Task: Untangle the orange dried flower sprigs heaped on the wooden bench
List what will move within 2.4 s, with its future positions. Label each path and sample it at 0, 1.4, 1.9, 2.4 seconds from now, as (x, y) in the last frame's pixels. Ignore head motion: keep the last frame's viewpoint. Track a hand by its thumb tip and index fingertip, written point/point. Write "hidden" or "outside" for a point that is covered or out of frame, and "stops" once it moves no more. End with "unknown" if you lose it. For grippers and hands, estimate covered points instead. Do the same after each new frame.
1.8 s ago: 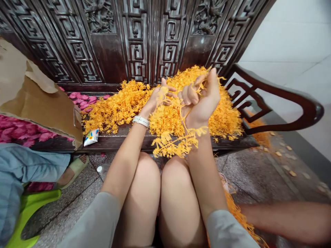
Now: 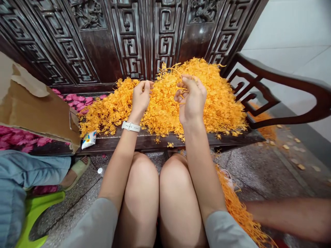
orange flower sprig: (168, 71) (150, 94) (143, 100) (155, 100)
left hand: (151, 77)/(154, 85) (134, 72)/(148, 83) unknown
right hand: (186, 71)/(182, 77) (149, 95)/(155, 103) (140, 107)/(152, 111) (163, 100)/(164, 108)

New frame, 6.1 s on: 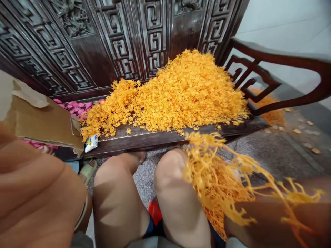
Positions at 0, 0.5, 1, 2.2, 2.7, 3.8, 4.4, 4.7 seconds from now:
orange flower sprig: hidden hidden hidden (167, 89) (160, 97) (147, 84) (182, 92) (179, 90)

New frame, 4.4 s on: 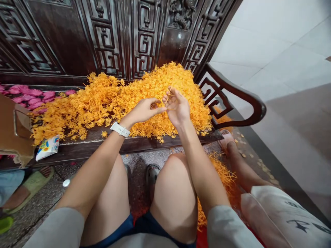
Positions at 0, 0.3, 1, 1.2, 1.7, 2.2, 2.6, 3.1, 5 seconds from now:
orange flower sprig: (167, 102) (165, 100) (134, 89) (143, 98) (154, 97) (139, 94) (128, 90) (132, 87) (144, 94)
left hand: (167, 110)/(164, 106) (169, 102)/(168, 101) (133, 86)/(132, 86) (144, 84)/(144, 90) (160, 96)/(156, 98) (139, 89)/(138, 90) (113, 78)/(115, 84) (122, 80)/(124, 78) (146, 91)/(143, 95)
right hand: (176, 86)/(169, 89) (166, 92)/(162, 96) (149, 110)/(153, 103) (153, 103)/(157, 107) (158, 100)/(159, 104) (142, 99)/(152, 108) (142, 92)/(147, 96) (151, 84)/(147, 88) unknown

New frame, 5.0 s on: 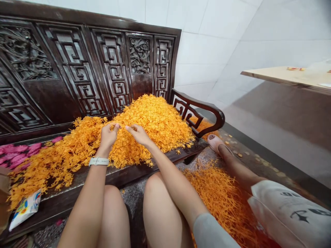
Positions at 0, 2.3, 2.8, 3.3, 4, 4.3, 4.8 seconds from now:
orange flower sprig: (120, 127) (109, 125) (106, 127) (96, 132) (124, 120) (126, 123) (122, 126)
left hand: (121, 124)/(120, 127) (97, 119)/(103, 111) (78, 124)/(90, 119) (89, 134)/(90, 131) (117, 114)/(127, 109) (122, 116)/(132, 115) (110, 112)/(122, 111)

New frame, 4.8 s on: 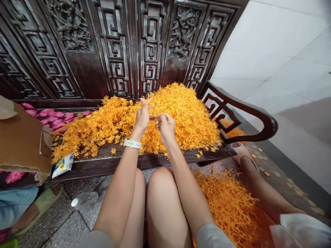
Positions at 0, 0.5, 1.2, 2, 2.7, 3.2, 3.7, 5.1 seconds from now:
orange flower sprig: (153, 114) (156, 115) (128, 108) (150, 114) (146, 113) (141, 114) (131, 113) (138, 112)
left hand: (144, 97)/(155, 98) (155, 102)/(166, 108) (114, 103)/(127, 95) (146, 101)/(154, 102) (141, 100)/(151, 97) (136, 103)/(145, 108) (121, 100)/(135, 94) (148, 102)/(155, 109)
right hand: (158, 114)/(159, 118) (155, 112)/(160, 120) (151, 119)/(158, 110) (151, 113)/(150, 112) (146, 116)/(142, 113) (144, 116)/(144, 123) (156, 111)/(160, 105) (171, 109)/(171, 113)

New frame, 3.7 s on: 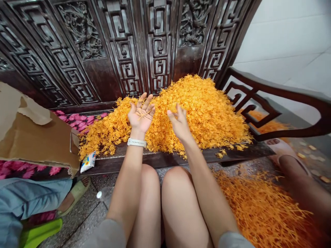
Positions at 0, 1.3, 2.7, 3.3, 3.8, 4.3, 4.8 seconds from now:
orange flower sprig: (142, 112) (149, 111) (157, 117) hidden hidden hidden hidden
left hand: (132, 100)/(145, 93) (159, 99)/(167, 107) (173, 109)/(172, 118) (228, 170)/(257, 173) (163, 113)/(166, 111) (140, 125)/(135, 119) (136, 119)/(134, 115)
right hand: (168, 109)/(173, 101) (185, 105)/(185, 109) (145, 174)/(145, 176) unknown

